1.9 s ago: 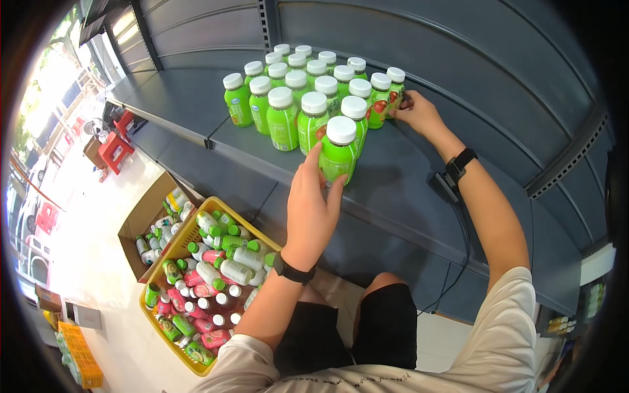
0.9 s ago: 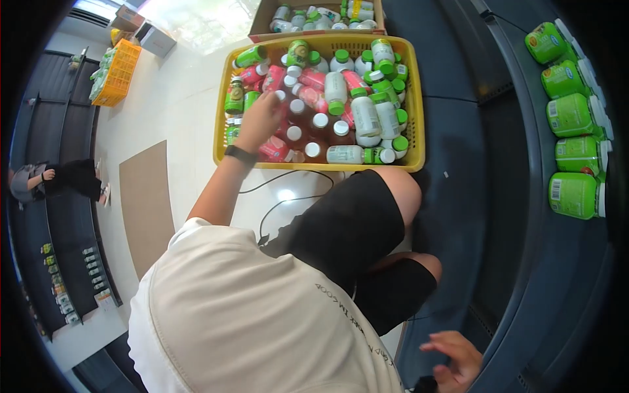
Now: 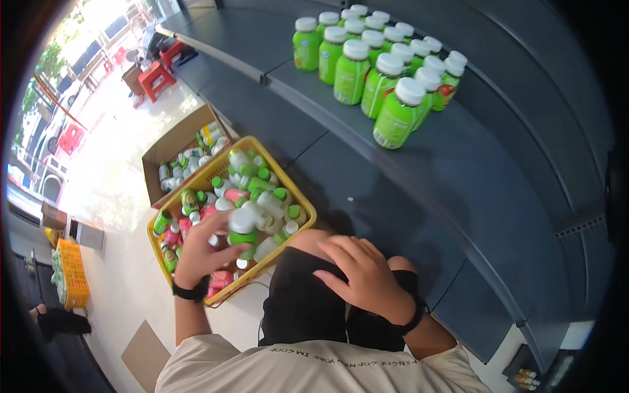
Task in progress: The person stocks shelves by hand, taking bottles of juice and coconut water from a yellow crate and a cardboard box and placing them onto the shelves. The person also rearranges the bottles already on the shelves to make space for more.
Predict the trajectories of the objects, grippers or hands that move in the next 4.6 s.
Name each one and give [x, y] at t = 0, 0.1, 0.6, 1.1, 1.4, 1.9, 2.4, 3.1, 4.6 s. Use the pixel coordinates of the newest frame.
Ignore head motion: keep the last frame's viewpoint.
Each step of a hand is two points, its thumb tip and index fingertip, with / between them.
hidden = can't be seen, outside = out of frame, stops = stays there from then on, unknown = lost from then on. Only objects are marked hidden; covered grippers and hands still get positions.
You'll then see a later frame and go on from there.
green juice bottle with white cap: [398, 115] [398, 115] [398, 115] [407, 120] [410, 122] [416, 119] [415, 117] [423, 107] [422, 107]
green juice bottle with white cap: [423, 94] [423, 94] [423, 94] [423, 94] [423, 94] [423, 94] [423, 94] [438, 85] hidden
green juice bottle with white cap: [431, 73] [431, 73] [431, 73] [431, 73] [431, 73] [431, 73] [443, 73] [473, 109] hidden
green juice bottle with white cap: [242, 234] [295, 227] [449, 179] [446, 140] [445, 143] [448, 142] [448, 138] [450, 137] [452, 127]
left hand: [243, 248]/[236, 213] [292, 246]/[292, 198] [428, 201]/[429, 152] [408, 146]/[394, 106] [415, 153]/[395, 105] [447, 167]/[425, 103] [447, 160]/[430, 100] [443, 159]/[440, 92] [200, 269]/[186, 273]
right hand: [321, 276]/[324, 246] [320, 260]/[336, 215] [426, 199]/[453, 178] [423, 158]/[451, 142] [438, 179]/[456, 149] [482, 88]/[472, 67] [447, 69]/[444, 53] [474, 107]/[468, 90] [342, 300]/[338, 289]

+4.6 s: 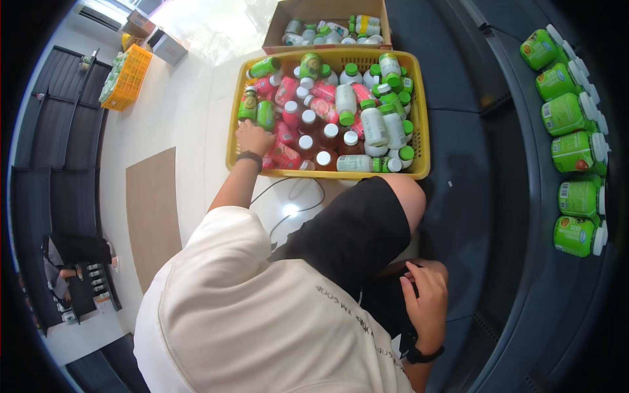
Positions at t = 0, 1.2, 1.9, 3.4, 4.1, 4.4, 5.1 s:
green juice bottle with white cap: [248, 106] [561, 357] [580, 229] [576, 245] [583, 234] stops
green juice bottle with white cap: [265, 114] [265, 114] [265, 114] [265, 114] [265, 114] [265, 114] [322, 112]
left hand: [274, 136]/[255, 130] [515, 361]/[568, 334] [554, 229]/[572, 211] [551, 272]/[576, 257] [468, 239]/[481, 239] [286, 122]/[282, 112] [315, 139]/[319, 91]
right hand: [405, 279]/[410, 267] [513, 311]/[542, 311] [562, 246]/[579, 249] [552, 251]/[569, 262] [559, 256]/[567, 261] [464, 248]/[473, 236] [424, 256]/[445, 240]

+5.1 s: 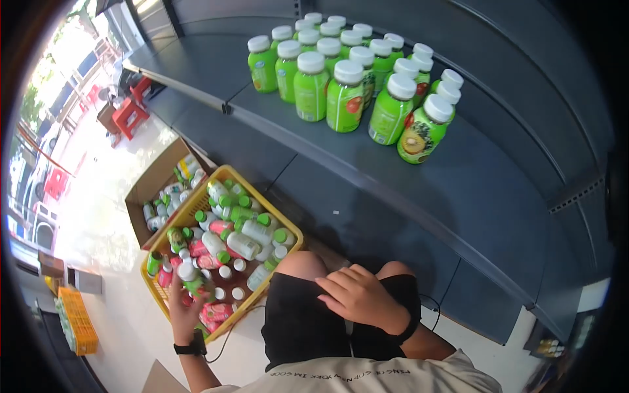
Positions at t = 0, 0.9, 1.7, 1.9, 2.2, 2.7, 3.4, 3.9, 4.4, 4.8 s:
green juice bottle with white cap: [193, 279] [420, 155] [424, 138] stops
green juice bottle with white cap: [194, 325] [194, 325] [194, 325] [194, 325] [205, 324] [239, 319] [410, 260] [470, 213] [461, 170] [461, 170]
left hand: [206, 296]/[181, 267] [413, 185]/[411, 142] [305, 274]/[299, 269] [188, 290]/[176, 284] [191, 310]/[185, 311] [192, 313]/[180, 307] [400, 282]/[410, 238] [189, 251]/[180, 242] [161, 257]/[146, 249] [149, 261]/[137, 254]
right hand: [324, 301]/[322, 281] [407, 188]/[430, 170] [411, 191]/[422, 177] [352, 261]/[348, 248] [329, 292]/[322, 280] [330, 297]/[327, 285] [380, 262]/[416, 223] [471, 197]/[491, 188] [476, 203]/[488, 189] [463, 220]/[473, 208]

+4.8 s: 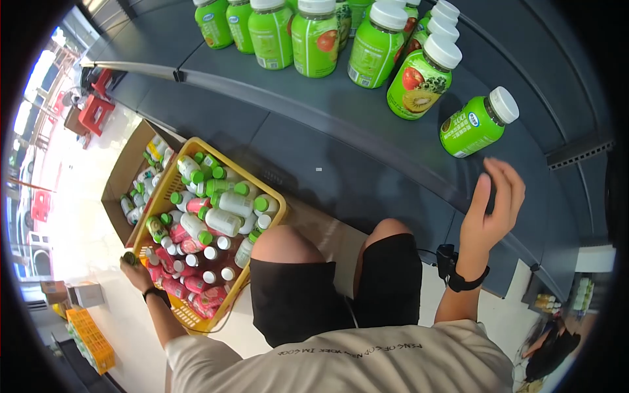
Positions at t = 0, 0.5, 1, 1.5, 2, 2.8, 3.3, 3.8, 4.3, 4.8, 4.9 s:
green juice bottle with white cap: [130, 259] [250, 233] [506, 180] [474, 132] [462, 122] stops
green juice bottle with white cap: [157, 230] [157, 230] [157, 230] [157, 230] [154, 229] [241, 245] [480, 227] [471, 145] [466, 122] [463, 107] [464, 104]
left hand: [135, 258]/[121, 255] [271, 265]/[207, 276] [447, 212]/[457, 185] [432, 185]/[437, 165] [159, 227]/[135, 238] [221, 272]/[194, 236] [425, 280]/[444, 245] [443, 227]/[462, 174] [443, 201]/[436, 151] [438, 175]/[429, 129] [440, 175]/[430, 129]
right hand: [473, 177]/[484, 163] [324, 297]/[310, 214] [464, 198]/[514, 166] [451, 153]/[474, 138] [473, 168]/[481, 150] [315, 270]/[311, 231] [438, 240]/[471, 204] [451, 169]/[477, 146] [444, 138]/[455, 127] [452, 130]/[460, 113] [450, 127]/[460, 112]

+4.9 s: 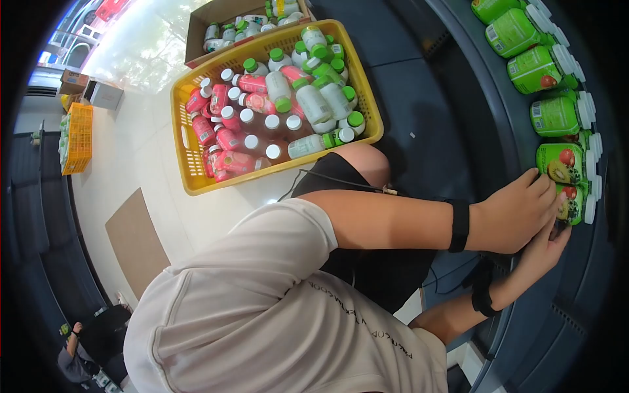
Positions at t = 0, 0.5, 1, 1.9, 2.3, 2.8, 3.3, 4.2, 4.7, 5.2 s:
green juice bottle with white cap: [577, 207] [577, 207] [577, 207] [577, 207] [577, 207] [592, 185] [598, 177] [605, 187] [607, 184] hidden
green juice bottle with white cap: [574, 213] [574, 213] [574, 213] [574, 213] [574, 213] [574, 213] [599, 191] [595, 183] [592, 184] hidden
green juice bottle with white cap: [571, 204] [565, 201] [569, 195] [569, 195] [569, 195] [569, 195] [584, 203] [588, 198] [588, 198] hidden
green juice bottle with white cap: hidden hidden hidden [522, 246] [550, 201] [551, 209] [563, 201] [561, 197] [564, 200] [572, 202]
left hand: [536, 228]/[554, 196] [466, 185]/[484, 180] [351, 134]/[351, 132] [532, 283]/[578, 256] [541, 228]/[569, 203] [544, 235]/[569, 201] [554, 224]/[576, 193] [559, 227]/[574, 192] [562, 230]/[575, 196] [561, 228]/[569, 202]
right hand: [555, 207]/[562, 205] [554, 198]/[563, 203] [538, 262]/[542, 251] [504, 254]/[548, 249] [548, 216]/[572, 223] [585, 214]/[587, 194] [597, 210]/[595, 191] [609, 209]/[608, 190] unknown

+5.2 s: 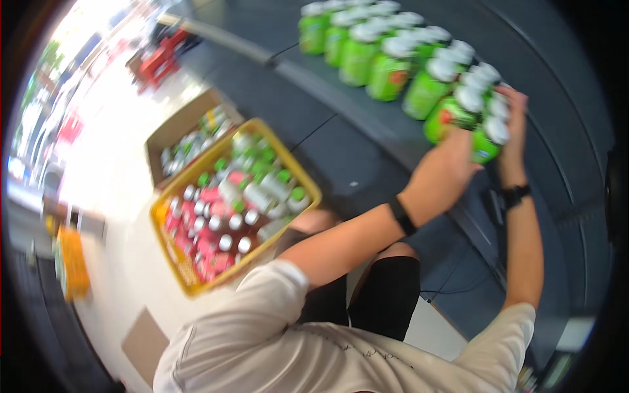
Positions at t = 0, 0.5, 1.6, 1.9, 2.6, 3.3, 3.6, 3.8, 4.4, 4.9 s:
green juice bottle with white cap: [453, 115] [349, 44] stops
green juice bottle with white cap: [488, 140] [486, 140] [328, 31] stops
left hand: [478, 170]/[467, 146] [455, 206]/[456, 194] [250, 233]/[243, 226] [249, 242]/[241, 233] [223, 250]/[217, 242] [225, 249]/[217, 238] [225, 250]/[219, 239] [224, 249]/[218, 236] [222, 251]/[217, 238] [221, 249]/[211, 233]
right hand: [507, 98]/[496, 91] [526, 123]/[504, 119] [344, 244]/[337, 234] [353, 269]/[350, 254] [315, 197]/[327, 192] [309, 203]/[328, 206] stops

